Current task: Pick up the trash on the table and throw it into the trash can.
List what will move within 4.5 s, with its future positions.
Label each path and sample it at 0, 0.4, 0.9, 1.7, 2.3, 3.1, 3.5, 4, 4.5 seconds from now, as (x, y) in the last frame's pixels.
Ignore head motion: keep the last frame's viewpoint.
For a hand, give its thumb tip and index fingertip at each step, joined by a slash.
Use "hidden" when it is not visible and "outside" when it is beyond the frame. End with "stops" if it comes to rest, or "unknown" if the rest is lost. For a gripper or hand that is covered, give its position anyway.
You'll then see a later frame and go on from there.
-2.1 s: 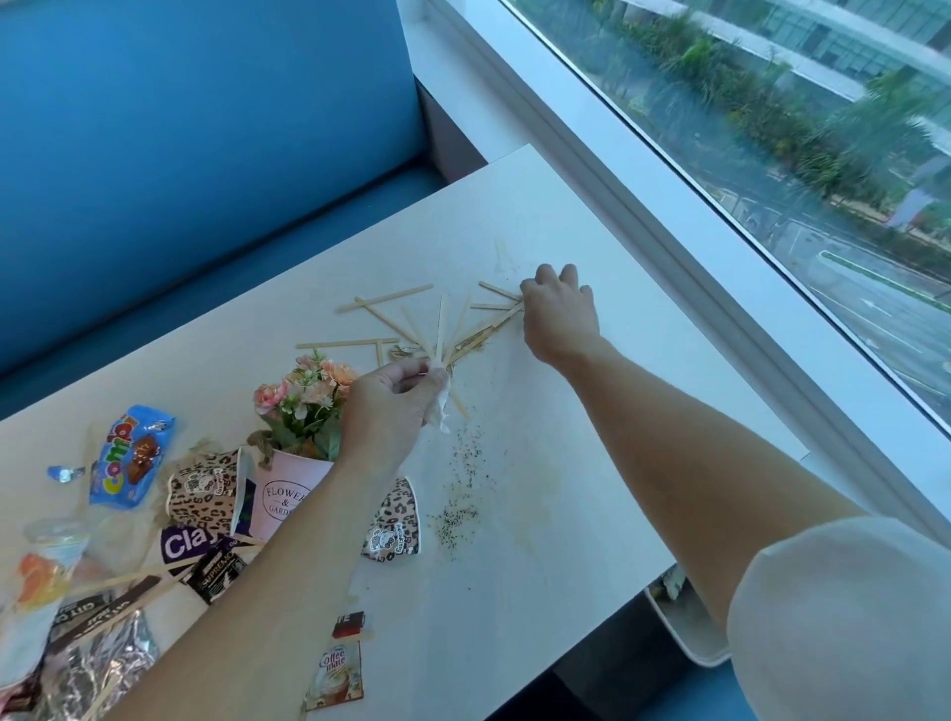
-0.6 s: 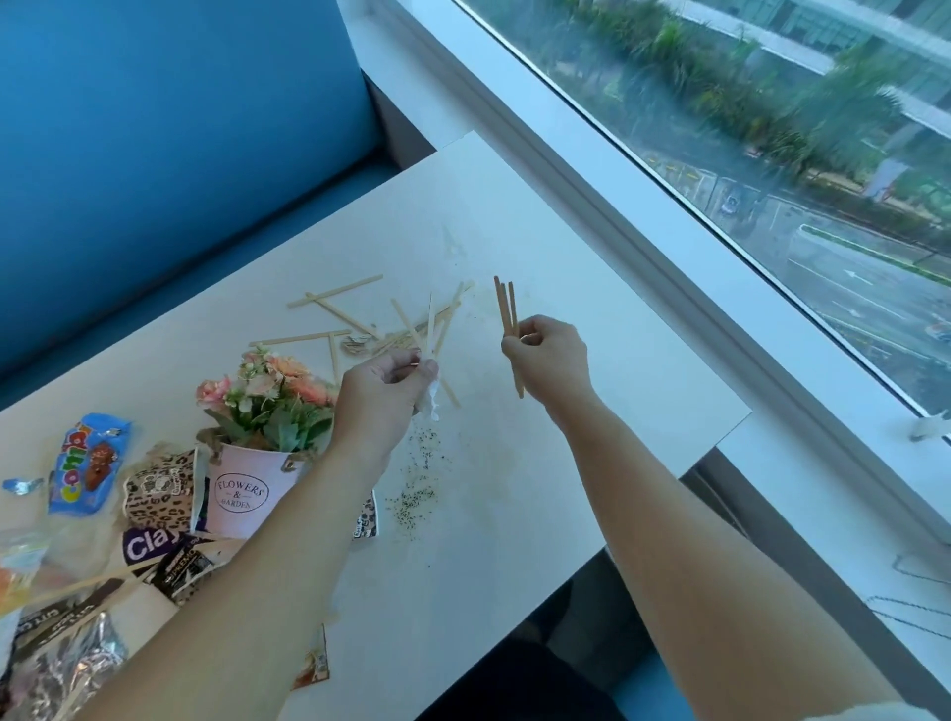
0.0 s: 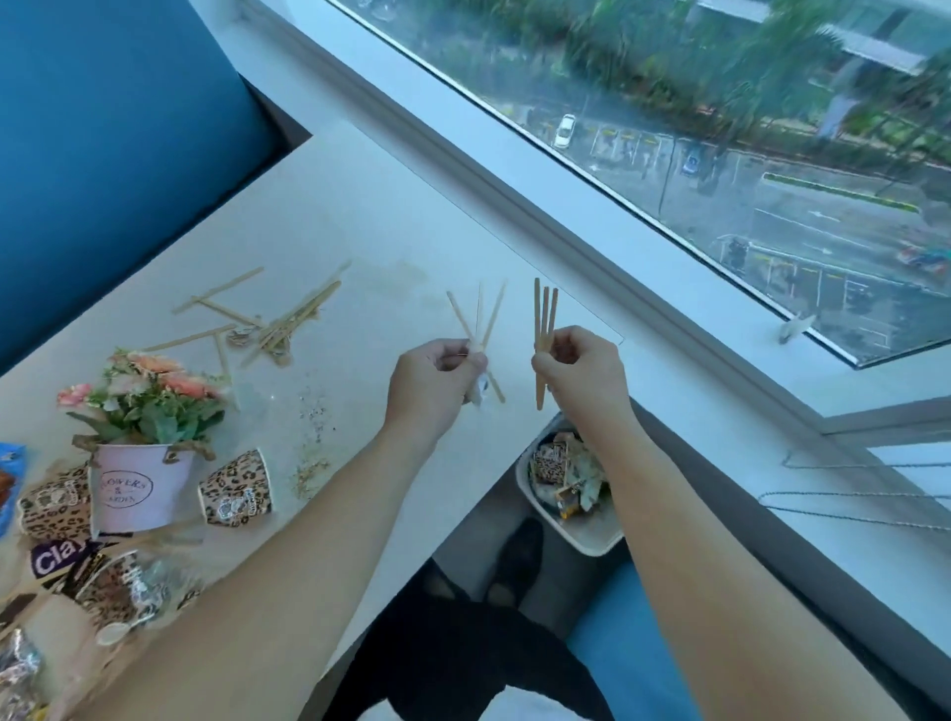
wooden stirrers with white wrapper: (477, 349) (619, 402) (608, 482) hidden hidden hidden hidden hidden hidden
bunch of three wooden stirrers: (544, 339) (660, 416) hidden hidden hidden hidden hidden hidden hidden
bunch of wooden stirrers: (302, 312) (302, 312) (302, 312) (302, 312) (267, 336) (273, 308) (278, 347) (191, 336) (156, 351)
left hand: (481, 353)/(479, 351) (618, 420)/(612, 415) (618, 450)/(597, 415) (328, 360)/(291, 321) (201, 383)/(164, 348) (210, 356)/(200, 337) (240, 324)/(242, 320) (158, 303)/(153, 303) (124, 318)/(119, 318)
right hand: (540, 360)/(539, 352) (648, 444)/(653, 439) (650, 466)/(649, 433) (374, 347)/(376, 293) (321, 330)/(298, 326) (307, 306)/(299, 314) (272, 339)/(265, 339) (262, 308)/(251, 298) (253, 325)/(250, 333)

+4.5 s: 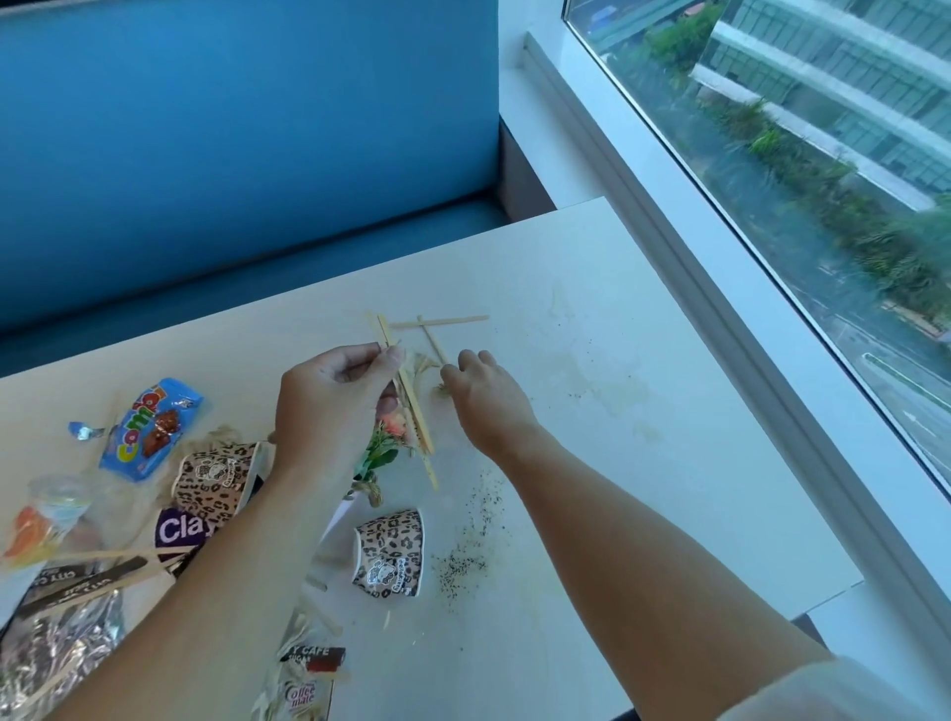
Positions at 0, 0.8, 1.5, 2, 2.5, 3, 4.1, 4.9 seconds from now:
bunch of wooden stirrers: (407, 394) (449, 468) (636, 581) outside hidden hidden hidden hidden
wooden stirrer: (434, 345) (523, 529) (663, 556) (831, 650) hidden hidden hidden hidden
wooden stirrer: (441, 321) (441, 321) (441, 321) (441, 321) (441, 321) (441, 321) (499, 343) (457, 369)
left hand: (397, 350)/(391, 348) (440, 419)/(435, 419) (646, 533)/(644, 535) (850, 705)/(843, 710) outside/(762, 675) (843, 669)/(830, 642) (434, 390)/(441, 376) unknown
right hand: (472, 383)/(458, 385) (509, 484)/(518, 489) (688, 577)/(681, 551) (852, 707)/(850, 696) outside/(784, 706) (860, 647)/(851, 649) (514, 379)/(499, 386) (506, 367)/(493, 373)

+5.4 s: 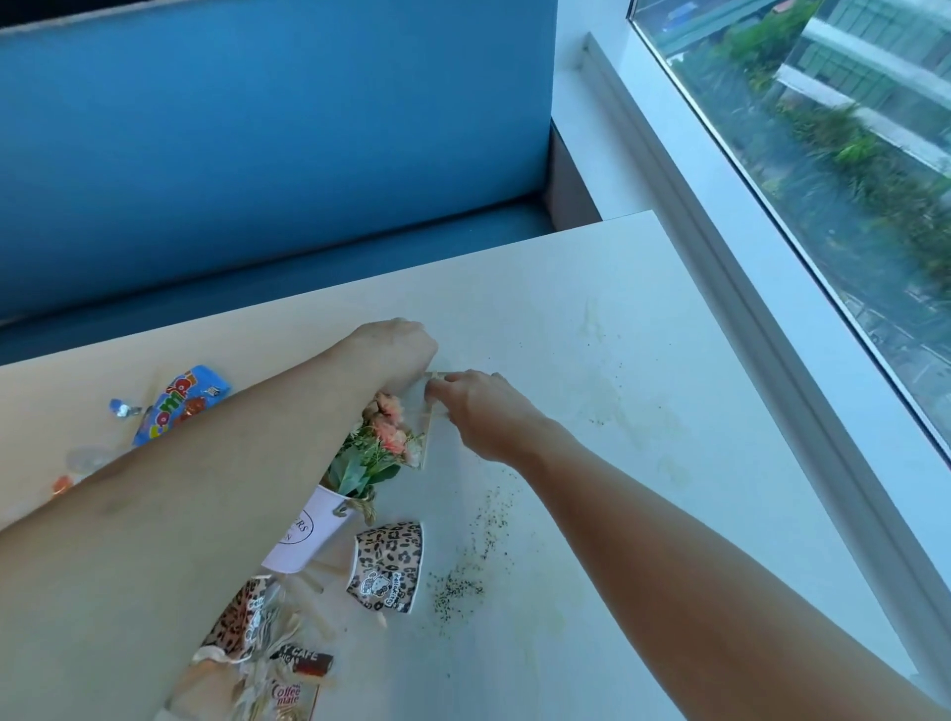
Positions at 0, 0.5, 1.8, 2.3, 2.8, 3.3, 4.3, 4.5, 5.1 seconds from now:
wooden stirrer: (440, 375) hidden (425, 550) (486, 539) (598, 608) outside outside outside hidden
wooden stirrer: hidden (453, 275) hidden hidden (520, 708) outside hidden hidden hidden
leopard-print paper cup: (386, 566) (386, 566) (388, 572) (450, 573) (570, 638) outside outside outside hidden
right hand: (466, 405)/(433, 399) (479, 397)/(464, 405) (434, 571)/(428, 582) (479, 555)/(474, 570) (607, 636)/(594, 640) outside outside outside outside

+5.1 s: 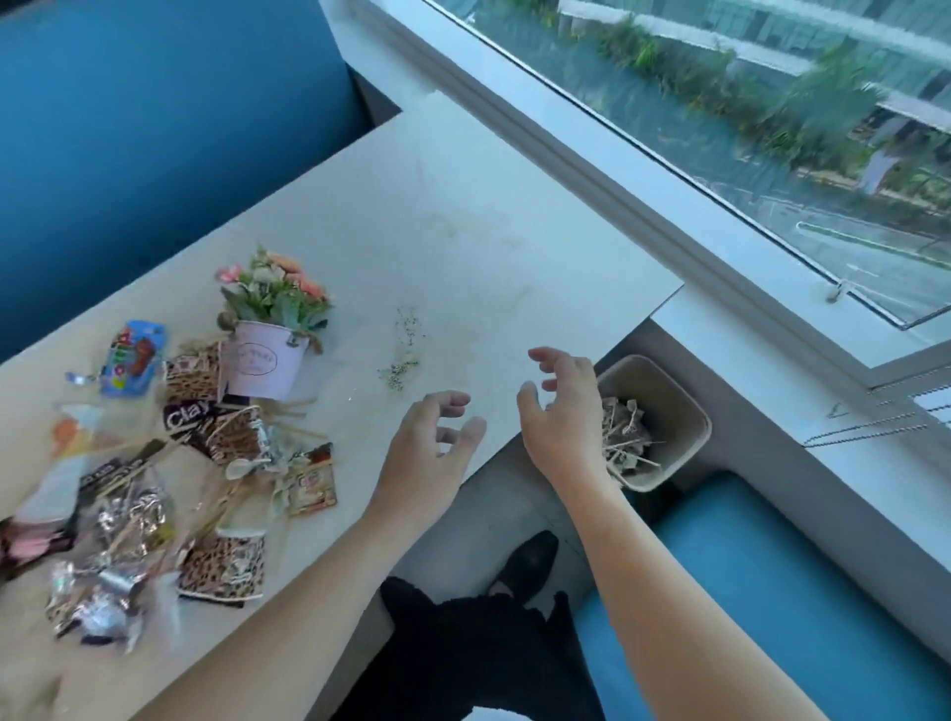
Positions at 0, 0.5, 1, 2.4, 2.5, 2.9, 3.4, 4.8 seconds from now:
coffee creamer sachet: (312, 485) (312, 485) (304, 483) (216, 426) (207, 427) (202, 419) (175, 450) (81, 507)
dark stick sachet with stirrer: hidden hidden hidden (173, 413) (165, 418) (162, 413) (132, 435) (21, 493)
left hand: (477, 415)/(470, 397) (277, 503)/(275, 489) (214, 545)/(206, 523) (186, 431)/(205, 424) (195, 430)/(199, 418) (166, 443)/(169, 430) (131, 437)/(132, 429) (69, 499)/(56, 496)
right hand: (531, 381)/(531, 349) (316, 481)/(324, 443) (327, 463)/(328, 452) (209, 417)/(218, 414) (197, 422)/(203, 417) (203, 416)/(196, 406) (175, 445)/(171, 433) (217, 486)/(214, 484)

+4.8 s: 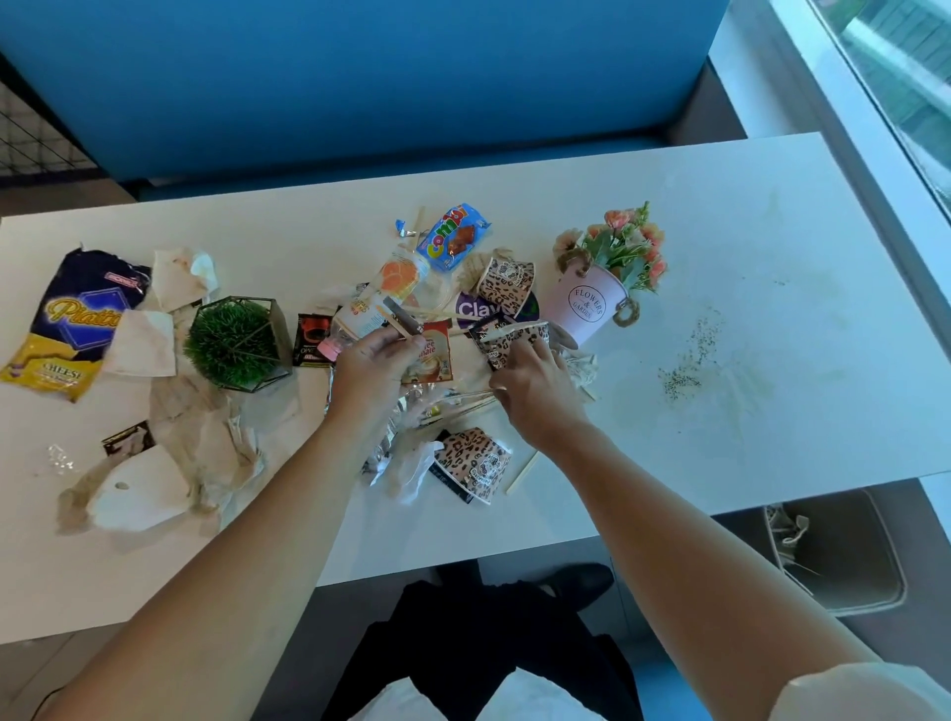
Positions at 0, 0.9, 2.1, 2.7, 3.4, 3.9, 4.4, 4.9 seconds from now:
coffee creamer sachet: (428, 354) (463, 325) (864, 431) outside hidden hidden hidden hidden
dark stick sachet with stirrer: (398, 317) (443, 279) (872, 384) outside hidden hidden hidden hidden
wooden stirrers with torn wrapper: (513, 333) (524, 290) outside outside (898, 558) hidden hidden hidden
left hand: (424, 342)/(418, 335) (458, 309)/(460, 301) (872, 409)/(864, 403) outside (942, 520)/(927, 497) (867, 416)/(864, 404) (598, 379)/(602, 366) (462, 374)/(467, 358)
right hand: (499, 392)/(499, 390) (539, 327)/(536, 319) outside outside (942, 559)/(930, 546) (890, 434)/(881, 428) (623, 398)/(621, 395) (519, 384)/(549, 339)

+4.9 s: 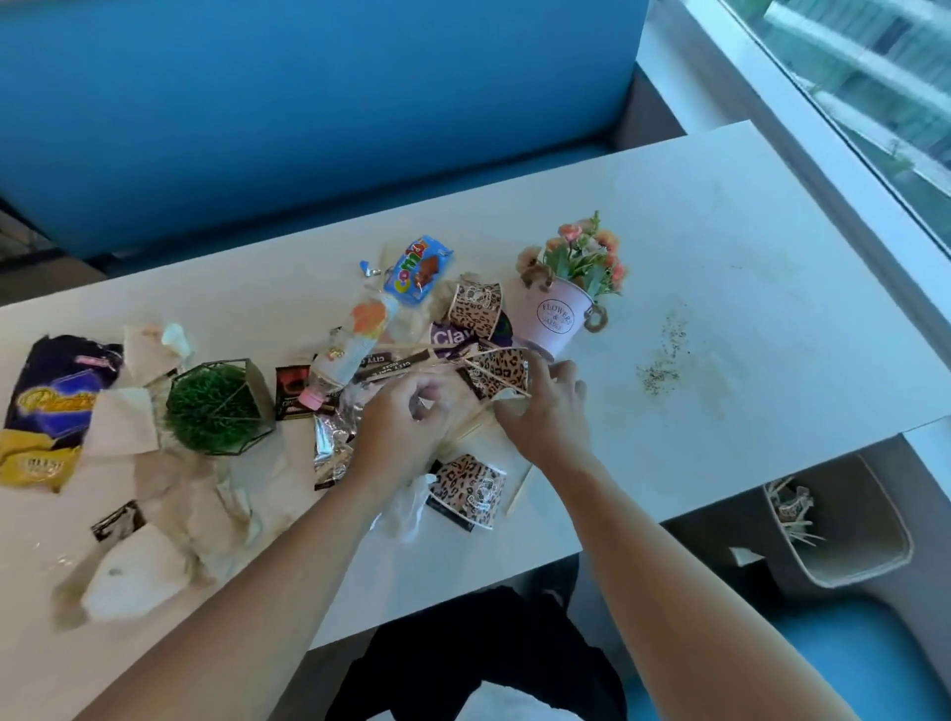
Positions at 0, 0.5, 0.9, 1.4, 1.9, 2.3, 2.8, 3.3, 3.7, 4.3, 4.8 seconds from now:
leopard-print paper cup: (498, 373) (487, 366) (481, 375) (459, 364) (433, 371) (422, 375) (417, 376) (410, 377) (405, 376) (412, 384) (414, 385)
left hand: (443, 405)/(446, 388) (428, 389)/(430, 379) (435, 386)/(439, 373) (434, 370)/(416, 352) (420, 364)/(414, 358) (408, 375)/(404, 373) (402, 378)/(397, 373) (397, 383)/(391, 376) (391, 382)/(385, 375) (395, 387)/(389, 381) (398, 386)/(393, 381)
right hand: (502, 405)/(524, 356) (493, 372)/(501, 377) (491, 391)/(510, 378) (467, 379)/(477, 380) (460, 363)/(468, 366) (524, 427)/(527, 392) (512, 402)/(506, 377) (533, 388)/(518, 364) (532, 390)/(526, 384) (535, 388)/(522, 389) (506, 375)/(500, 371)

